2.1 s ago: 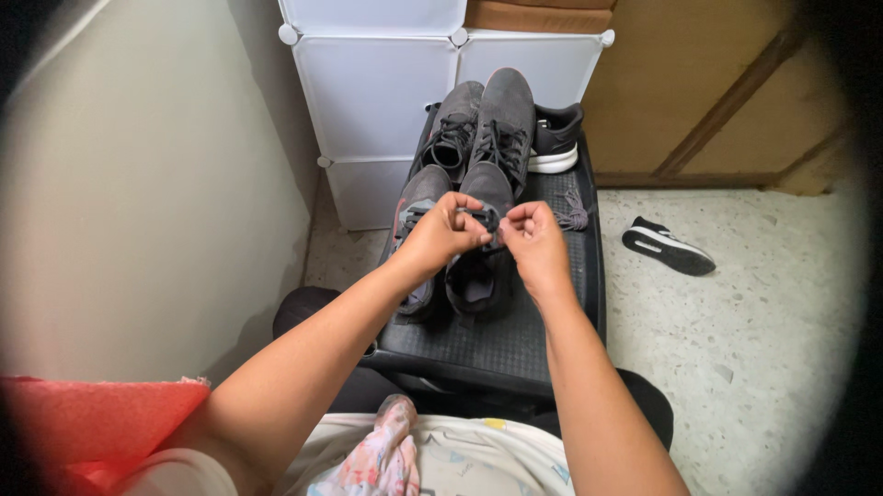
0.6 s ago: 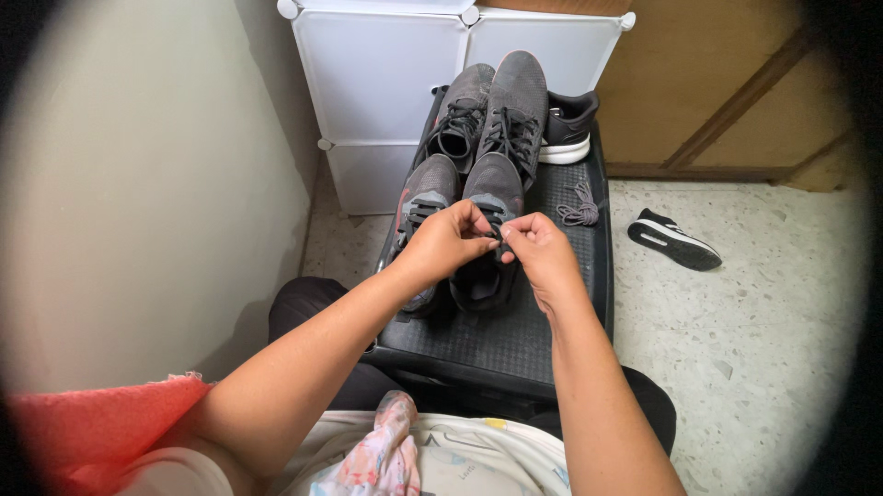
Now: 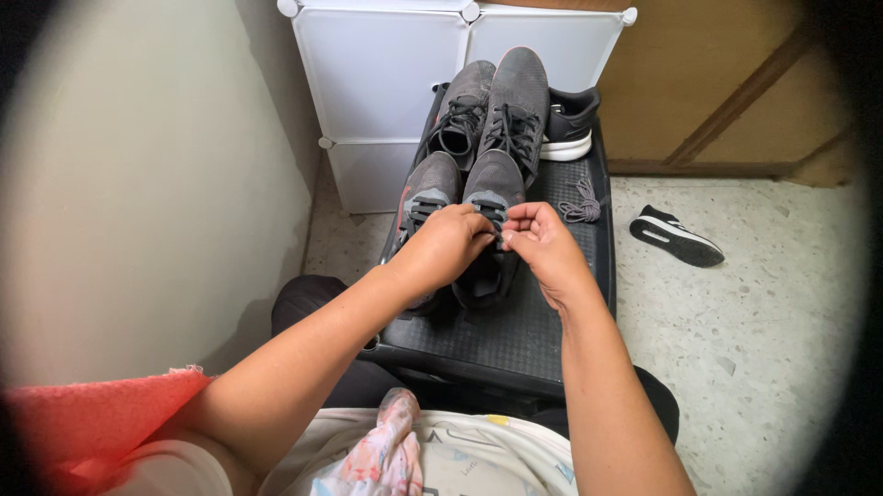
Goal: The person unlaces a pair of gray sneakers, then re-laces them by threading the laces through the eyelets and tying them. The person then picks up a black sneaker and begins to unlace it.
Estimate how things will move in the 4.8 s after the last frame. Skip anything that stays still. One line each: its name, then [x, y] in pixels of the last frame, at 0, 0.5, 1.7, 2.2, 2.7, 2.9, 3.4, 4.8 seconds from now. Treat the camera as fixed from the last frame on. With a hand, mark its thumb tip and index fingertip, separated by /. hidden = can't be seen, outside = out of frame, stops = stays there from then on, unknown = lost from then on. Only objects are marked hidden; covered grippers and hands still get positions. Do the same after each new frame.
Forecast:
left hand: [491, 241]/[489, 232] [484, 228]/[483, 237] [434, 218]/[436, 218] [432, 224]/[436, 221] [414, 218]/[414, 218] [411, 218]/[412, 217] [419, 221]/[416, 213] [411, 208]/[411, 211]
right hand: [508, 234]/[510, 214] [488, 248]/[496, 236] [533, 266]/[541, 264] [538, 262]/[543, 261] [548, 272]/[555, 269] [551, 271]/[560, 269] [550, 265]/[557, 263] [550, 245]/[547, 248]

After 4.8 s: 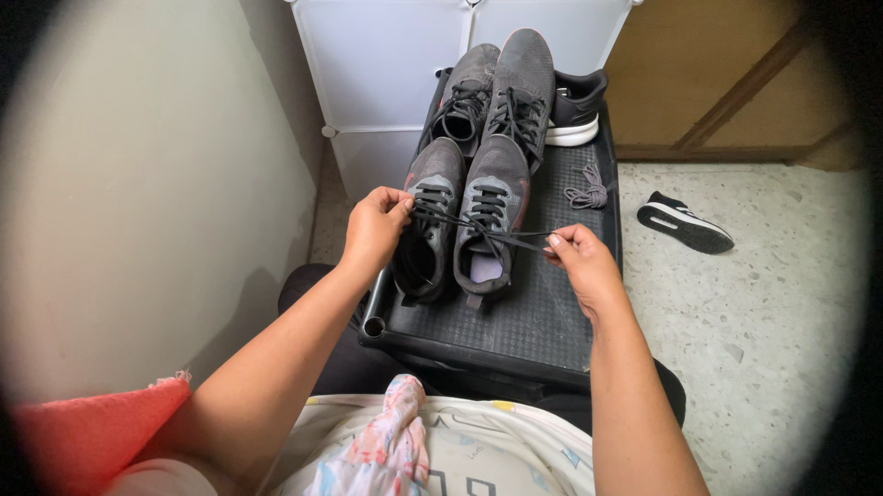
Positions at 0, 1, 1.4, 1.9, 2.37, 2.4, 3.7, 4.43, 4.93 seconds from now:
black shoelace: [486, 231] [490, 232] [490, 232] [489, 236] [490, 237] [490, 237] [487, 240] [504, 218] [505, 220]
left hand: [410, 201]/[410, 204] [420, 191]/[423, 197] [419, 192]/[424, 191] [428, 192]/[431, 186] [426, 199]/[410, 209] [432, 194]/[413, 210] [434, 176]/[441, 177] [506, 199]/[510, 193] [526, 191]/[524, 192]
right hand: [551, 237]/[549, 239] [556, 239]/[552, 241] [558, 235]/[554, 240] [552, 239]/[548, 243] [574, 224]/[567, 232] [575, 220]/[568, 230] [541, 222]/[537, 223] [528, 196]/[526, 196] [513, 209]/[516, 200]

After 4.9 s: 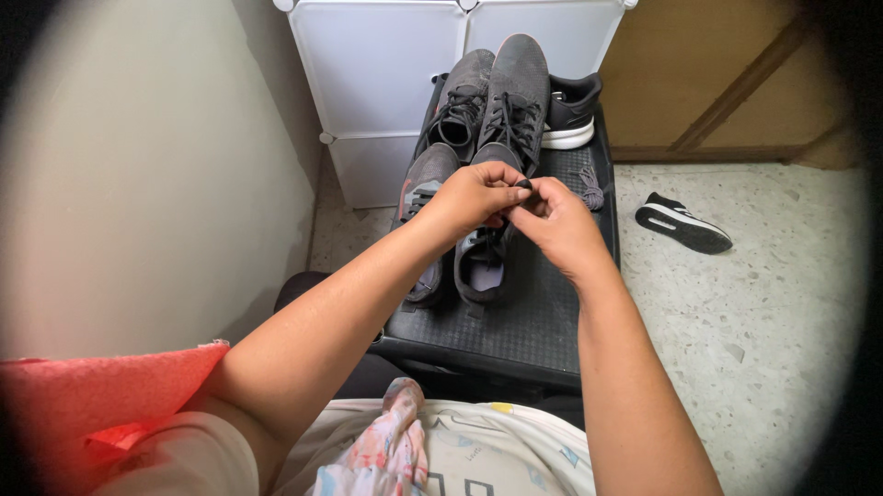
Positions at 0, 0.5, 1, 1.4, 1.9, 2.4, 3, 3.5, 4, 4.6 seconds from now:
black shoelace: [505, 219] [510, 215] [503, 221] [502, 228] [505, 228] [501, 224] [492, 225] stops
left hand: [525, 190]/[524, 190] [508, 150]/[524, 192] [490, 214]/[487, 204] [477, 237]/[469, 236] [496, 227]/[497, 236] [500, 230]/[488, 242] [489, 222]/[478, 225] [488, 225]/[480, 235] [485, 238]/[488, 219] [483, 234]/[479, 242]
right hand: [513, 208]/[516, 199] [517, 195]/[517, 204] [537, 202]/[526, 204] [545, 200]/[533, 204] [531, 203]/[517, 216] [539, 186]/[526, 181] [496, 238]/[500, 229] [492, 244]/[499, 238] [494, 243]/[498, 236] [500, 238]/[504, 231]

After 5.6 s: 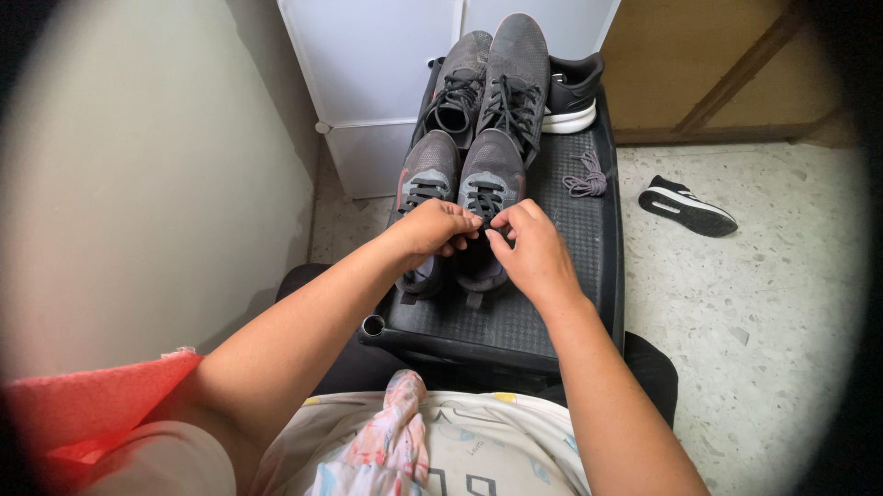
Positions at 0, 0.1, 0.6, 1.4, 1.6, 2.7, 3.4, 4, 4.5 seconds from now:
left hand: [477, 221]/[478, 229] [478, 221]/[480, 230] [469, 220]/[479, 221] [449, 218]/[458, 219] [459, 233]/[457, 201] [471, 231]/[484, 238] [473, 228]/[489, 235] [468, 262]/[465, 252] [431, 248]/[438, 246]
right hand: [488, 234]/[497, 223] [489, 235]/[498, 223] [501, 237]/[507, 232] [515, 249]/[523, 249] [501, 257]/[516, 230] [502, 266]/[533, 218] stops

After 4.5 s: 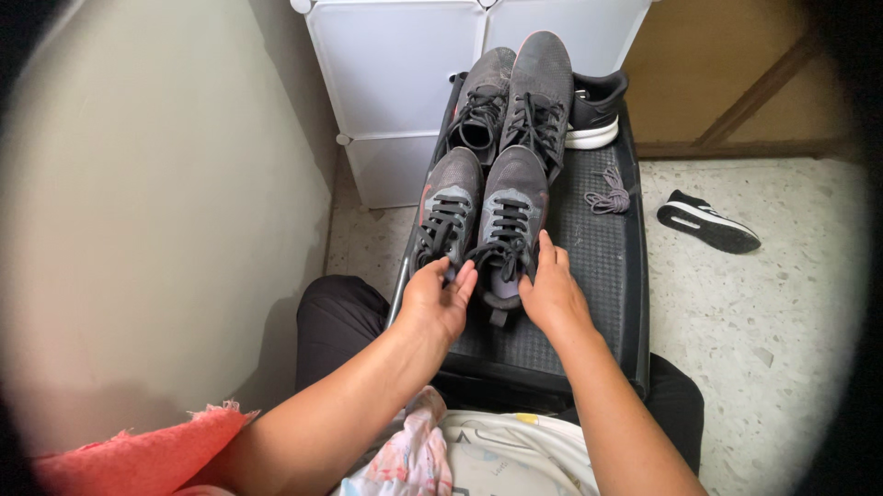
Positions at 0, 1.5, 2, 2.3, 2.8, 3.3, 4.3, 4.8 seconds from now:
gray sneaker with red swoosh: [510, 225] [513, 233] [517, 229] [510, 234] [513, 230] [572, 228] [676, 141] [675, 123]
gray sneaker with red swoosh: [446, 223] [455, 221] [458, 217] [453, 223] [455, 223] [501, 226] [616, 142] [631, 144]
black shoelace: [506, 245] [506, 245] [506, 245] [506, 245] [506, 245] [569, 250] [665, 181] [671, 169]
left hand: [445, 258]/[451, 256] [448, 265]/[449, 270] [471, 274]/[475, 276] [471, 284]/[470, 280] [478, 285]/[469, 271] [433, 221]/[445, 216] [519, 141]/[541, 150] [517, 134]/[531, 139]
right hand: [521, 277]/[549, 232] [521, 285]/[546, 247] [464, 314]/[466, 287] [457, 307]/[466, 295] [458, 296]/[462, 294] [508, 286]/[519, 300] [610, 239]/[615, 246] [649, 237]/[658, 237]

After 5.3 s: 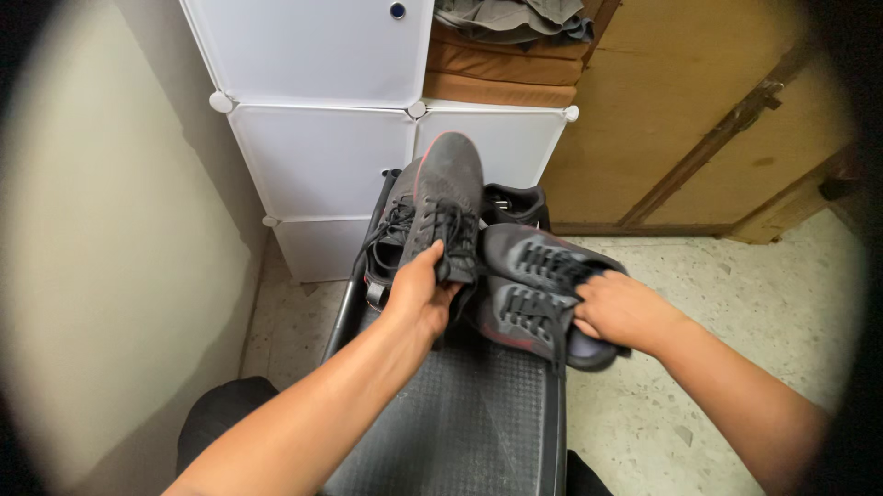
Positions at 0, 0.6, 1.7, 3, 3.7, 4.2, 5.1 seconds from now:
gray sneaker with red swoosh: [552, 265] [504, 258] [504, 268] stops
gray sneaker with red swoosh: [538, 320] [491, 291] [492, 283] stops
black shoelace: [563, 269] [496, 262] hidden [493, 270] stops
gray knit sneaker with pink sole: [446, 220] [418, 233] [445, 216] [523, 214] [521, 222] [528, 237] [528, 237]
black sneaker with white stripes: [512, 208] [512, 208] [538, 189] [658, 338] [510, 340] [456, 327] [427, 294]
left hand: [437, 242]/[448, 241] [406, 268]/[424, 265] [428, 248]/[446, 250] [496, 194]/[499, 199] [481, 194]/[482, 211] [447, 281]/[437, 255] [417, 339]/[432, 343]
right hand: [580, 326]/[591, 321] [526, 292]/[523, 291] [557, 194]/[555, 192] [688, 395]/[709, 385] [544, 402]/[573, 393] [465, 393]/[486, 365] [414, 453]/[407, 435]

